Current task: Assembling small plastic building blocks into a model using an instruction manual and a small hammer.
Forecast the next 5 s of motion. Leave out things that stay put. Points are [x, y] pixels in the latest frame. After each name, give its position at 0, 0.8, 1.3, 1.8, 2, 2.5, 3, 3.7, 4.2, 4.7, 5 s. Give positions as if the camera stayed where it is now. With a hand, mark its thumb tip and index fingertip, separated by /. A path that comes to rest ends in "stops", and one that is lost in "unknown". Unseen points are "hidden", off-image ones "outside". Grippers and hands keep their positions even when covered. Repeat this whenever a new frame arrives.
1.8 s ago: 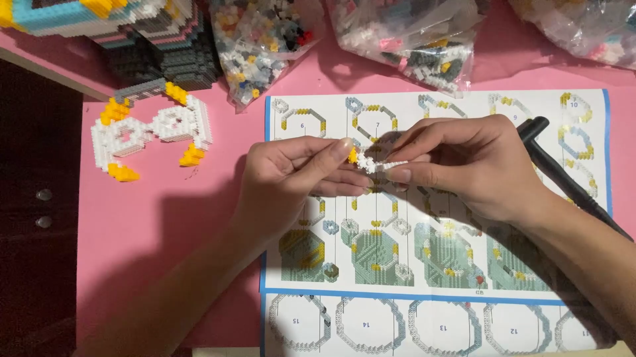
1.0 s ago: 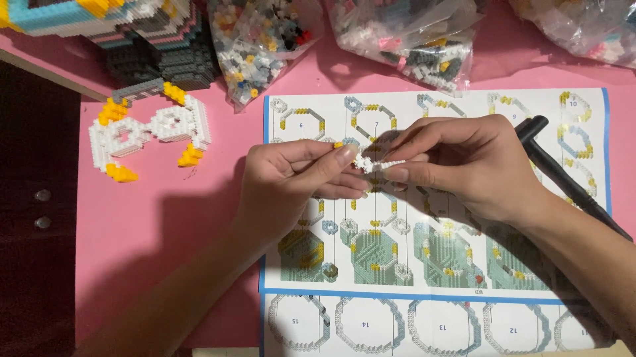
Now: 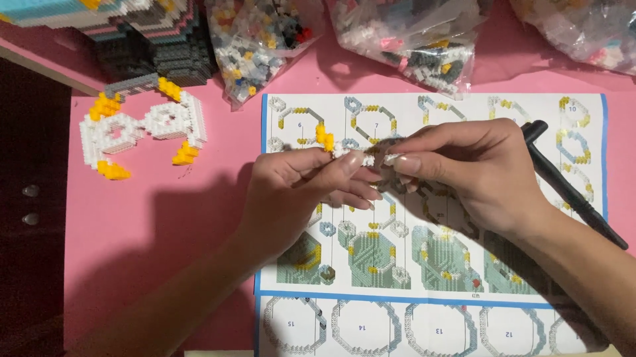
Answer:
left hand: [357, 159]/[370, 179] [357, 164]/[370, 179] [358, 167]/[369, 182] [359, 168]/[369, 184] [359, 167]/[370, 184] [360, 169]/[371, 184] [360, 170]/[370, 186] [355, 169]/[368, 188] stops
right hand: [401, 163]/[394, 150] [392, 172]/[384, 156] [390, 169]/[383, 158] [391, 171]/[383, 160] [393, 171]/[384, 163] [392, 173]/[384, 162] [387, 173]/[381, 168] [384, 169]/[375, 166] [385, 174]/[378, 169] stops

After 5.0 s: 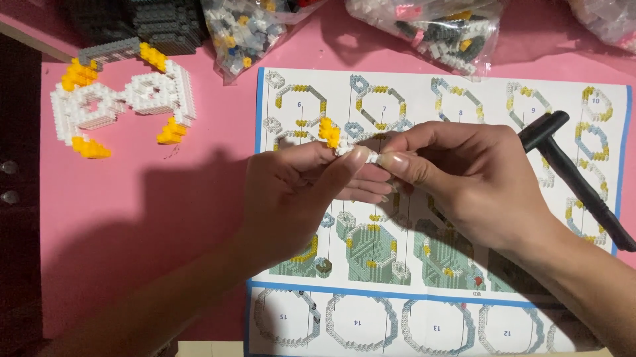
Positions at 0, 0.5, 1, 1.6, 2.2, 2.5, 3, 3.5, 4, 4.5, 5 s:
white and yellow block strip: [352, 149] [352, 153] [358, 146] [375, 160] [392, 161] [393, 160] [387, 159] [387, 159] [389, 164] [391, 171] [373, 159]
small black hammer: [579, 182] [579, 182] [579, 182] [579, 182] [575, 171] [581, 180] [487, 193] [477, 196] [573, 165] [571, 172] [563, 174]
left hand: [359, 160]/[374, 176] [360, 166]/[376, 174] [360, 154]/[372, 174] [273, 100]/[290, 163] [413, 250]/[384, 137] [411, 249]/[383, 133] [408, 246]/[379, 131] [409, 244]/[382, 133] [386, 182]/[378, 138] [391, 179]/[392, 157] [373, 144]/[397, 157]
right hand: [388, 160]/[381, 159] [384, 159]/[377, 161] [396, 166]/[385, 142] [419, 169]/[409, 147] [595, 247]/[607, 198] [581, 205]/[622, 195] [501, 222]/[508, 198] [492, 232]/[502, 201] [580, 200]/[592, 176] [589, 185]/[598, 173] [493, 129]/[494, 103]

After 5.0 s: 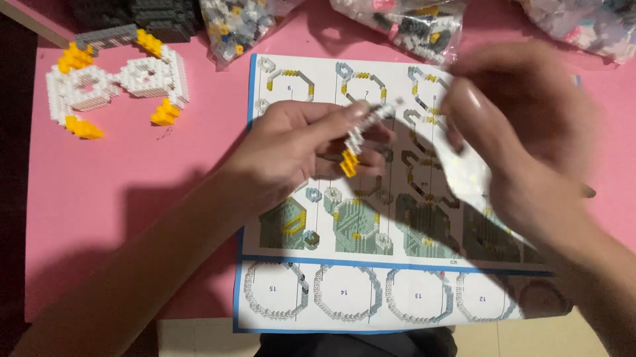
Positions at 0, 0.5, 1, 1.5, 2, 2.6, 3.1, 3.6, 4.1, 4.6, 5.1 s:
white and yellow block strip: [360, 131] [349, 132] [351, 149] [363, 153] [347, 169] [342, 173] [343, 172] [339, 175] [341, 170] [340, 166] [331, 115]
left hand: [360, 114]/[381, 130] [353, 107]/[371, 132] [358, 123]/[372, 138] [359, 128]/[370, 143] [360, 140]/[361, 161] [360, 146]/[363, 155] [361, 153]/[373, 154] [357, 149]/[372, 151] [357, 151]/[369, 149] [356, 147]/[369, 150] [296, 69]/[355, 122]
right hand: [460, 94]/[460, 74] [392, 84]/[389, 91] [375, 102]/[379, 100] [377, 96]/[377, 91] [373, 122]/[376, 92] [366, 130]/[368, 111] [369, 137]/[374, 136] [365, 135]/[377, 133] [383, 135]/[375, 128] [377, 145]/[377, 129] [378, 107]/[379, 108]

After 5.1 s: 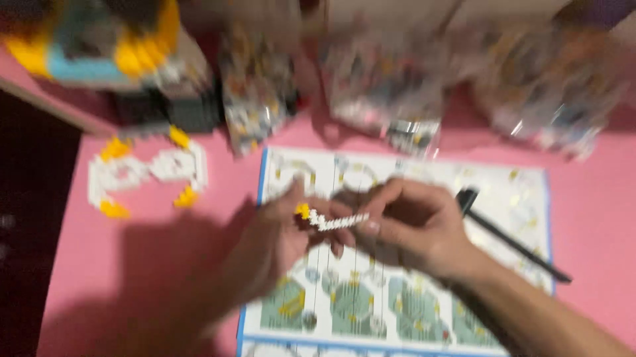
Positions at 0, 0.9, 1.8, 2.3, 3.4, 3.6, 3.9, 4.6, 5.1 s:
white and yellow block strip: [328, 223] [156, 143] [185, 147] [190, 147] [220, 154] [242, 159] [299, 180] [330, 198] [325, 196]
tiny white block: hidden hidden hidden hidden hidden hidden [370, 228] [374, 208] [370, 218]
left hand: [300, 179]/[348, 220] [195, 145]/[223, 163] [214, 148]/[238, 157] [215, 148]/[237, 155] [252, 165]/[266, 167] [267, 177]/[284, 183] [314, 202]/[326, 200] [342, 226]/[352, 228] [336, 223]/[348, 220]
right hand: [365, 229]/[366, 228] [298, 95]/[285, 97] [301, 118]/[282, 134] [304, 111]/[268, 105] [287, 90]/[291, 92] [321, 171]/[317, 181] [375, 241]/[361, 223] [379, 214]/[370, 202] [374, 229]/[369, 209]

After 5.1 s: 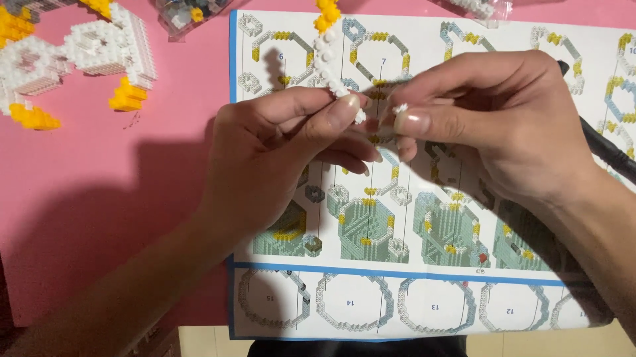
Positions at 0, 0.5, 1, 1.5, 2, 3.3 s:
white and yellow block strip: [330, 69] [326, 69] [330, 78] [320, 79] [327, 89] [318, 77]
tiny white block: [400, 109] [387, 117] [377, 114] [382, 113] [384, 112] [367, 115]
left hand: [349, 113]/[368, 112] [351, 108]/[369, 104] [351, 114]/[365, 113] [339, 108]/[352, 103] [327, 85]/[340, 86] [336, 105]/[349, 111]
right hand: [406, 125]/[400, 95] [388, 132]/[387, 102] [380, 127]/[382, 103] unknown

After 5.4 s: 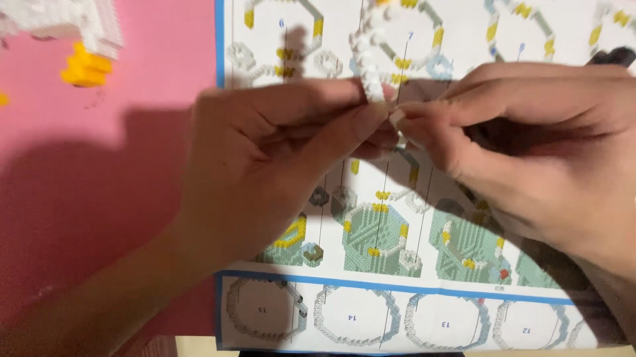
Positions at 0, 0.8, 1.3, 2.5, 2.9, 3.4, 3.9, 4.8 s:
white and yellow block strip: [369, 60] [387, 65] [387, 70] [384, 70] [380, 67] [376, 65] [373, 63] [373, 56]
tiny white block: [396, 117] [403, 138] [403, 140] [402, 139] [397, 136] [393, 133] [391, 130] [386, 119]
left hand: [375, 123]/[389, 102] [384, 147]/[404, 145] [383, 149]/[406, 138] [381, 147]/[397, 131] [377, 146]/[392, 122] [371, 143]/[388, 121] [365, 138]/[376, 121] [362, 138]/[374, 118]
right hand: [513, 129]/[512, 124] [424, 146]/[416, 132] [430, 147]/[419, 136] [424, 141]/[418, 146] [421, 141]/[413, 134] [412, 140]/[403, 138] [409, 141]/[400, 135] [405, 133]/[396, 132]

